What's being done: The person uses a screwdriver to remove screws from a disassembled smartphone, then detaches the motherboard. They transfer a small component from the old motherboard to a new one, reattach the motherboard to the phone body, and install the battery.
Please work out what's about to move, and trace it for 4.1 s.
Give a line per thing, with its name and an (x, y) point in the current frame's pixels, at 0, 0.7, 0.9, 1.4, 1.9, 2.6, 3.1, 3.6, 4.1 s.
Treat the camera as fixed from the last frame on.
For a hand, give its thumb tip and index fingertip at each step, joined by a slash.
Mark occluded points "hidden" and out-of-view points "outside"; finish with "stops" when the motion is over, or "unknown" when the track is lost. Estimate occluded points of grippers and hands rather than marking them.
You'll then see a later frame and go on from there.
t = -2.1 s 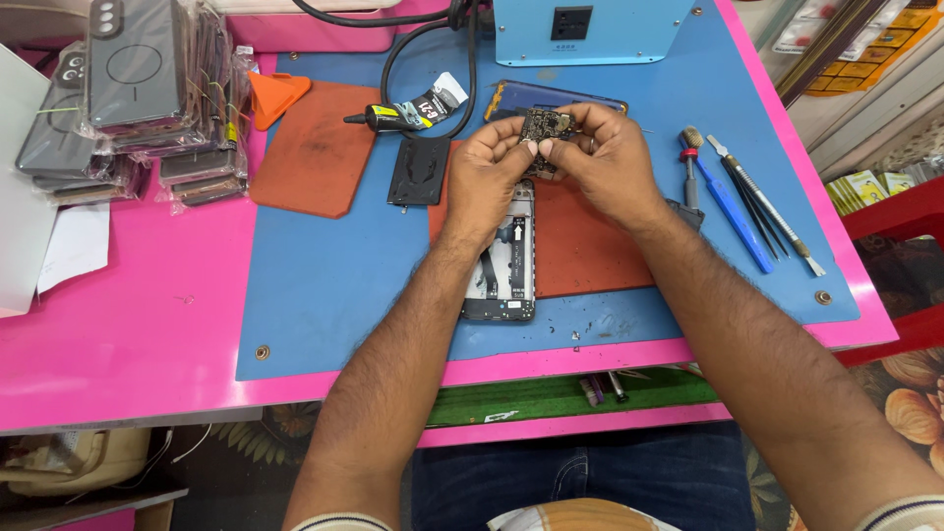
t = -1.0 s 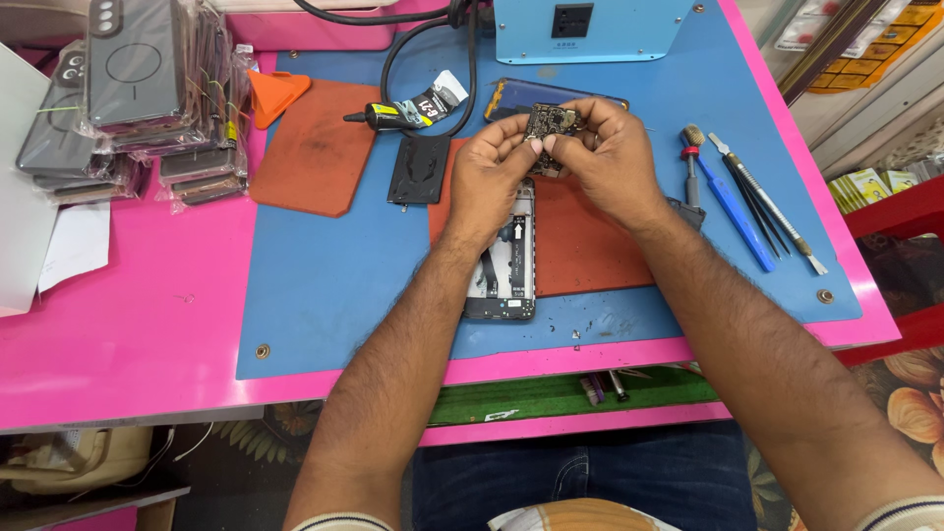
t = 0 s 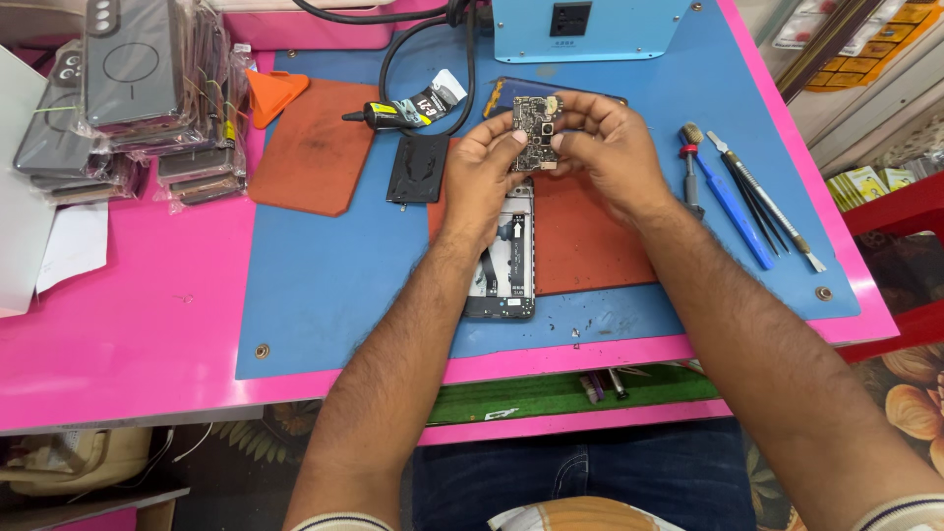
smartphone motherboard: (537, 133) (525, 142) (534, 139) (531, 138) (543, 130) (556, 101) (567, 90) (568, 87) (541, 122)
open smartphone body: (504, 251) (504, 251) (504, 251) (504, 251) (504, 251) (499, 254) (529, 232) (526, 224) (526, 224)
left hand: (519, 134)/(524, 117) (518, 128)/(513, 120) (515, 125)/(519, 120) (510, 121)/(512, 116) (495, 114)/(494, 110) (532, 236)/(457, 189) (526, 194)/(514, 171) (503, 196)/(518, 135) (513, 189)/(521, 130)
right hand: (559, 140)/(551, 103) (553, 141)/(548, 122) (557, 135)/(551, 118) (558, 129)/(553, 126) (574, 115)/(567, 114) (587, 102)/(587, 82) (596, 98)/(599, 81) (597, 96)/(599, 77) (574, 119)/(572, 99)

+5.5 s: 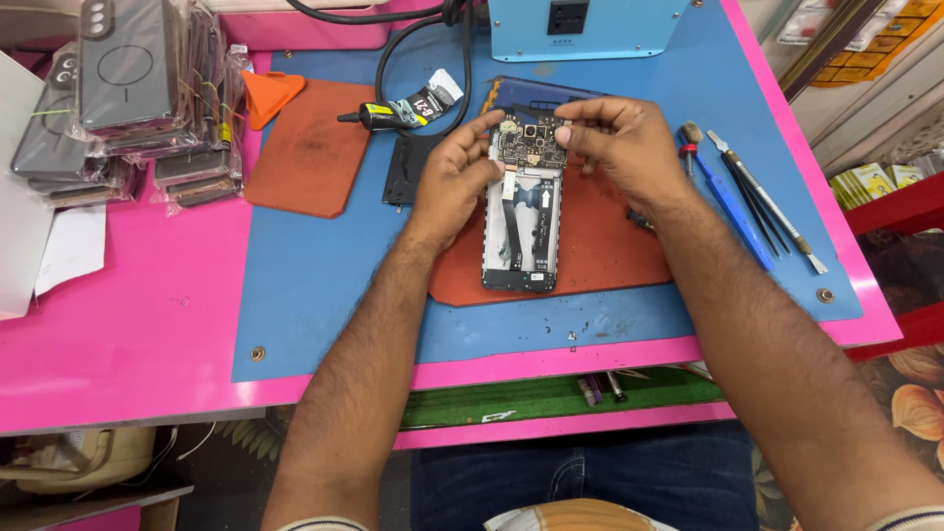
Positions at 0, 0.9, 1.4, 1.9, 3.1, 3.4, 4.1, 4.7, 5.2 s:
smartphone motherboard: (531, 143) (528, 144) (527, 148) (528, 149) (530, 151) (530, 152) (528, 153) (531, 157) (532, 164)
left hand: (498, 169)/(501, 112) (496, 176)/(499, 112) (499, 178)/(502, 111) (499, 184)/(503, 112) (497, 177)/(503, 112) (497, 177)/(503, 112) (498, 146)/(503, 117) (503, 140)/(510, 131) (510, 143)/(517, 139)
right hand: (564, 134)/(561, 117) (561, 128)/(561, 122) (560, 133)/(559, 128) (564, 133)/(563, 131) (563, 138)/(561, 134) (560, 137)/(559, 133) (567, 124)/(557, 130) (557, 133)/(551, 128) (551, 140)/(547, 137)

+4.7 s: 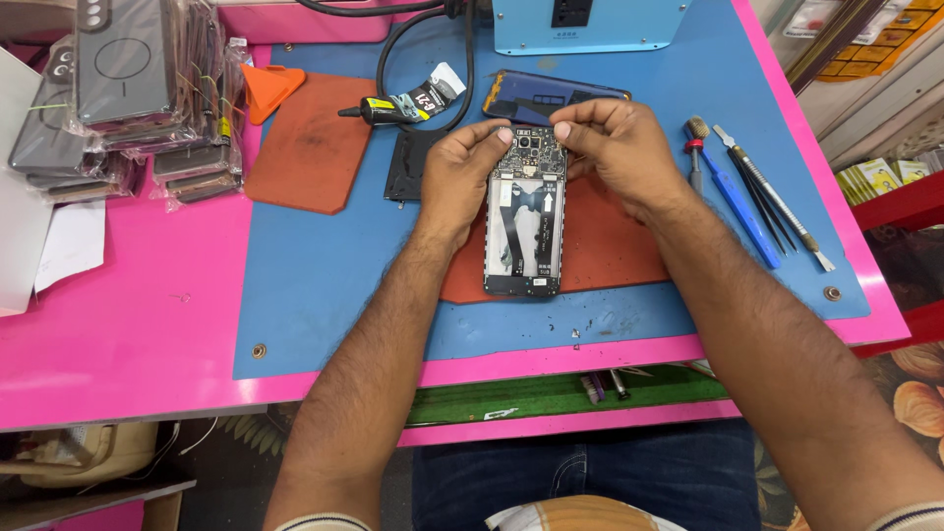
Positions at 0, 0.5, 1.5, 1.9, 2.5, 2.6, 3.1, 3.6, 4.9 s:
smartphone motherboard: (533, 152) (534, 158) (535, 161) (532, 150) (519, 134) (517, 133) (510, 136) (509, 149) (508, 157)
open smartphone body: (527, 212) (527, 218) (527, 220) (527, 209) (526, 194) (525, 192) (526, 194) (531, 203) (531, 212)
black tweezers: (761, 201) (761, 201) (761, 201) (761, 201) (761, 201) (761, 201) (761, 201) (761, 201) (708, 210)
left hand: (505, 134)/(511, 125) (511, 137)/(519, 133) (513, 138)/(523, 131) (510, 138)/(515, 117) (496, 129)/(495, 107) (494, 127)/(493, 105) (486, 134)/(481, 117) (502, 135)/(500, 121) (508, 142)/(510, 124)
right hand: (560, 127)/(553, 122) (553, 134)/(549, 131) (551, 136)/(549, 129) (560, 122)/(550, 117) (565, 125)/(551, 102) (560, 134)/(549, 102) (710, 35)/(716, 17) (781, 159)/(789, 146) (698, 227)/(692, 218)

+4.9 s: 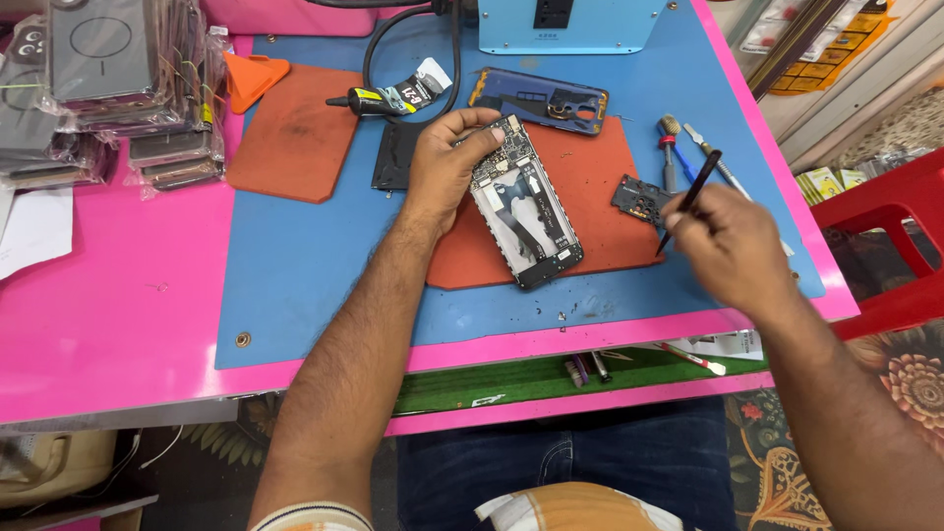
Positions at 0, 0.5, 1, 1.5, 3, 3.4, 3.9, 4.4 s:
black tweezers: (689, 201) (655, 121) (614, 142) (602, 144) (597, 159) stops
right hand: (679, 217)/(674, 209) (607, 126)/(601, 110) (570, 141)/(573, 128) (563, 143)/(562, 133) (554, 153)/(552, 143) stops

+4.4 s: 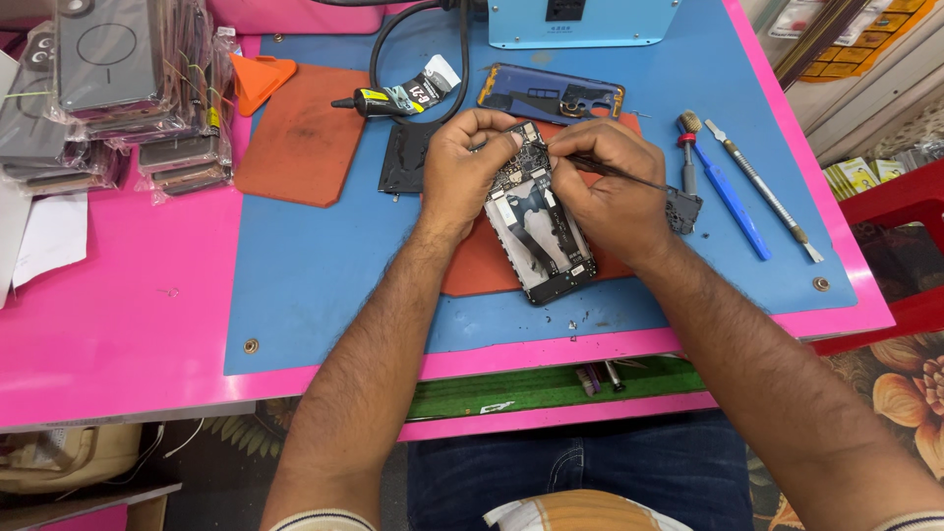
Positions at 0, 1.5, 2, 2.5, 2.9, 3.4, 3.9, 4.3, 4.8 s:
black tweezers: (608, 170) (607, 163) (606, 162) (604, 164) (602, 168) (602, 172) (608, 147) (610, 146) (599, 153)
left hand: (518, 137)/(518, 126) (516, 142)/(515, 123) (507, 143)/(519, 126) (509, 146)/(519, 126) (517, 147)/(522, 125) (520, 143)/(522, 126) (517, 146)/(525, 129) (522, 139)/(525, 137) (511, 119)/(515, 112)
right hand: (559, 160)/(556, 151) (561, 158)/(559, 150) (555, 158)/(556, 149) (556, 161)/(556, 152) (555, 164)/(553, 155) (552, 168)/(550, 156) (561, 144)/(562, 125) (565, 141)/(563, 118) (553, 166)/(562, 139)

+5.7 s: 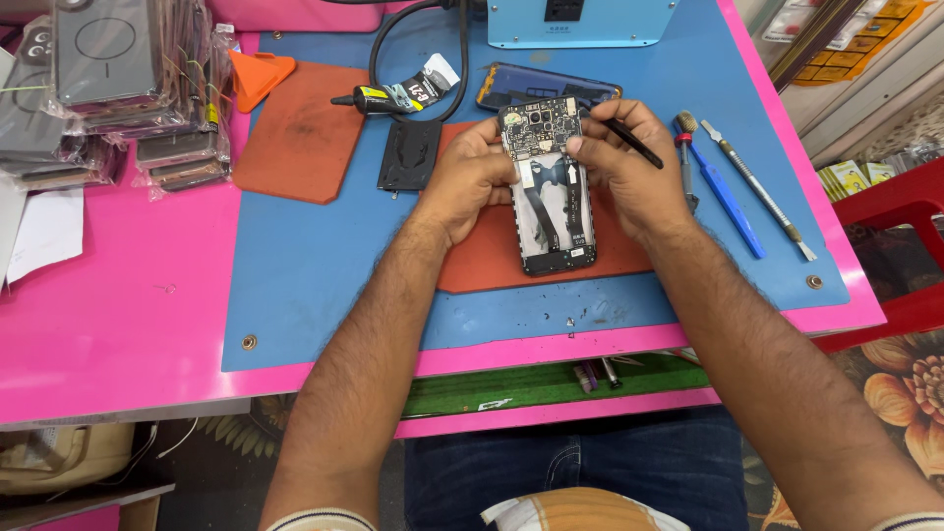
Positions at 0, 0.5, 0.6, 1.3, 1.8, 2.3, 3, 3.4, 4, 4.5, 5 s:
smartphone motherboard: (540, 127) (533, 114) (533, 114) (559, 108) (331, 25) (357, 21) (448, 42) (516, 76) (521, 78) (525, 84) (520, 86)
open smartphone body: (549, 186) (541, 175) (540, 173) (553, 141) (393, 87) (397, 92) (471, 108) (516, 134) (521, 136) (528, 146) (529, 150)
black tweezers: (627, 137) (628, 229) (622, 249) (609, 252) stops
black phone battery: (409, 155) (409, 155) (409, 155) (409, 155) hidden hidden (539, 105) (653, 127) (661, 126) (647, 100) (588, 92)
left hand: (515, 170)/(532, 125) (515, 159)/(525, 111) (522, 159)/(524, 109) (544, 166)/(548, 147) (383, 87)/(367, 50) (392, 100)/(381, 55) (472, 116)/(459, 85) (516, 142)/(516, 118) (539, 181)/(535, 147) (549, 188)/(541, 151) (548, 193)/(542, 155)
right hand: (576, 144)/(596, 115) (637, 225)/(600, 212) (624, 245)/(594, 227) (641, 208)/(646, 178) (486, 172)/(504, 150) (397, 147)/(399, 124) (552, 106)/(551, 76) (677, 120)/(666, 95) (678, 122)/(666, 128) (674, 95)/(653, 119) (586, 124)/(608, 70)

